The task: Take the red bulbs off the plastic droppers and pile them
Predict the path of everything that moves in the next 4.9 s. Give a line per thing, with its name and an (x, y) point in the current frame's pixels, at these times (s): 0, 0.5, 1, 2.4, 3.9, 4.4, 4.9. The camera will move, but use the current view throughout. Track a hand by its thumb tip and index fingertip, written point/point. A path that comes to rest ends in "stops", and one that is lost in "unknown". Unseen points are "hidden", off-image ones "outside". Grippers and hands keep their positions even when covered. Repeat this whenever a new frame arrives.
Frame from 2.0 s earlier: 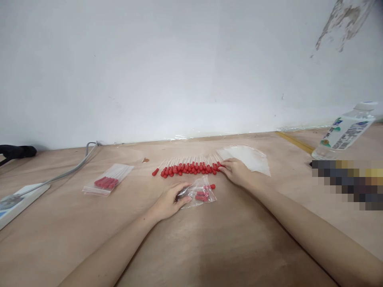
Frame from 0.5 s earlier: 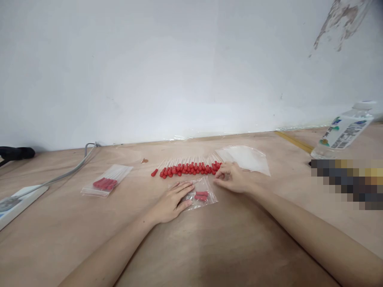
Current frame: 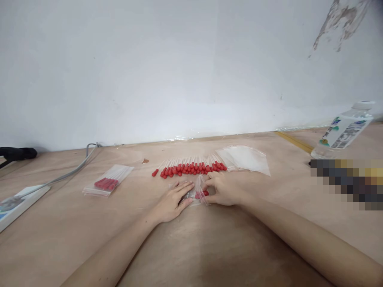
clear zip bag: (196, 192) (197, 193) (200, 193) (199, 194) (246, 157) (249, 159) (249, 159)
clear zip bag: (109, 180) (109, 180) (109, 180) (109, 180) (128, 184) (156, 186) (184, 214)
bunch of red-bulb droppers: (202, 194) (205, 191) (210, 188) hidden hidden hidden hidden
left hand: (192, 200)/(196, 186) (193, 201)/(197, 186) (193, 201)/(197, 185) (193, 201)/(195, 181) (131, 181)/(123, 185) (155, 180)/(152, 188) (187, 209)/(192, 194)
right hand: (203, 200)/(205, 193) (208, 199)/(208, 192) (210, 193)/(209, 189) (204, 181)/(208, 177) (236, 167)/(236, 167) (210, 195)/(207, 195) (205, 206)/(199, 204)

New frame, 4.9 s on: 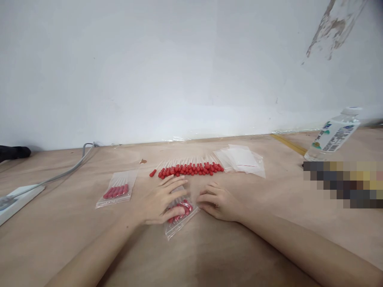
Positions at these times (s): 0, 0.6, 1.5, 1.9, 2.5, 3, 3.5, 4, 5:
clear zip bag: (181, 214) (193, 194) stops
left hand: (185, 209)/(189, 195) (190, 204)/(189, 185) (196, 189)/(204, 186) (194, 187)/(204, 186) (197, 187)/(201, 191) (199, 188)/(200, 193) (198, 188)/(201, 189) (197, 188)/(200, 189) (194, 183)/(199, 182)
right hand: (202, 206)/(196, 204) (204, 184)/(202, 185) (204, 191)/(203, 193) (205, 190)/(205, 194) (207, 188)/(203, 192) (207, 188)/(204, 193) (204, 190)/(200, 192) (202, 191)/(203, 192) (203, 188)/(196, 189)

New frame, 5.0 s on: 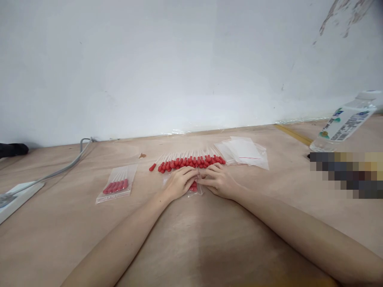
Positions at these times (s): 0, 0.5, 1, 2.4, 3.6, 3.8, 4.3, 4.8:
clear zip bag: (191, 188) (191, 188) (190, 190) (189, 190) (184, 186) (184, 185) (192, 186) (190, 186)
left hand: (194, 177)/(200, 175) (194, 176)/(200, 175) (194, 178)/(202, 176) (191, 182)/(198, 182) (187, 175)/(192, 176) (185, 173)/(192, 174) (186, 191)/(188, 176) (187, 192)/(189, 177)
right hand: (203, 182)/(197, 182) (202, 177)/(199, 180) (200, 180)/(200, 179) (198, 186)/(199, 187) (203, 184)/(202, 185) (205, 184)/(204, 185) (201, 189)/(200, 179) (199, 188)/(201, 184)

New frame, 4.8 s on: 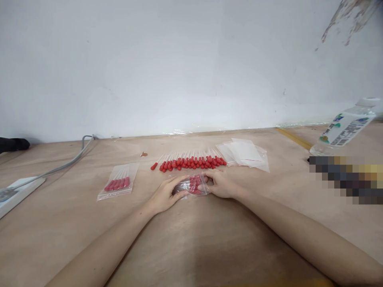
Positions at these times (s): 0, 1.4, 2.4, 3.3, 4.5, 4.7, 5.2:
red-bulb plastic dropper: (196, 181) (225, 155) hidden hidden hidden hidden hidden
bunch of red-bulb droppers: (193, 189) (193, 189) (194, 191) (212, 168) (213, 159) stops
right hand: (200, 188)/(202, 184) (226, 158)/(222, 154) (198, 203)/(194, 188) (216, 168)/(213, 166) (214, 157)/(208, 154) (212, 155)/(206, 151) (201, 160)/(200, 156)

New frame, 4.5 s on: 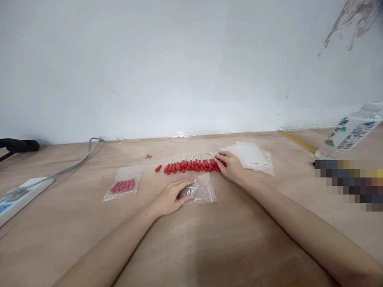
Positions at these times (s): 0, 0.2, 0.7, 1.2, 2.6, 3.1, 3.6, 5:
clear zip bag: (199, 189) (199, 189) (199, 189) (198, 193) (252, 149) (252, 157) stops
clear zip bag: (124, 183) (124, 183) (124, 183) (124, 183) (124, 183) (126, 181) (128, 211) (208, 189)
left hand: (193, 196)/(196, 182) (193, 196)/(196, 181) (193, 196)/(195, 182) (192, 201)/(196, 183) (147, 169)/(145, 163) (131, 181)/(126, 183) (129, 191)/(132, 185) (198, 187)/(193, 180)
right hand: (218, 160)/(212, 156) (216, 157)/(210, 154) (206, 163)/(204, 159) (211, 213)/(201, 195) (248, 155)/(249, 154) (231, 166)/(233, 162) (220, 186)/(216, 186) (214, 192)/(205, 181)

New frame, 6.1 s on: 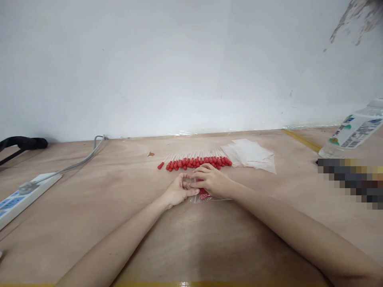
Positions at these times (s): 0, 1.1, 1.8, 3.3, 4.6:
clear zip bag: (205, 192) (204, 190) (205, 187) (209, 186) (205, 186)
bunch of red-bulb droppers: hidden hidden (201, 183) (197, 186) (164, 150)
left hand: (202, 190)/(193, 179) (189, 183)/(189, 174) (194, 185)/(201, 181) (197, 191)/(201, 188) (159, 157)/(164, 158)
right hand: (197, 187)/(189, 188) (203, 185)/(199, 187) (217, 190)/(214, 185) (216, 187)/(220, 183) (218, 188)/(217, 183)

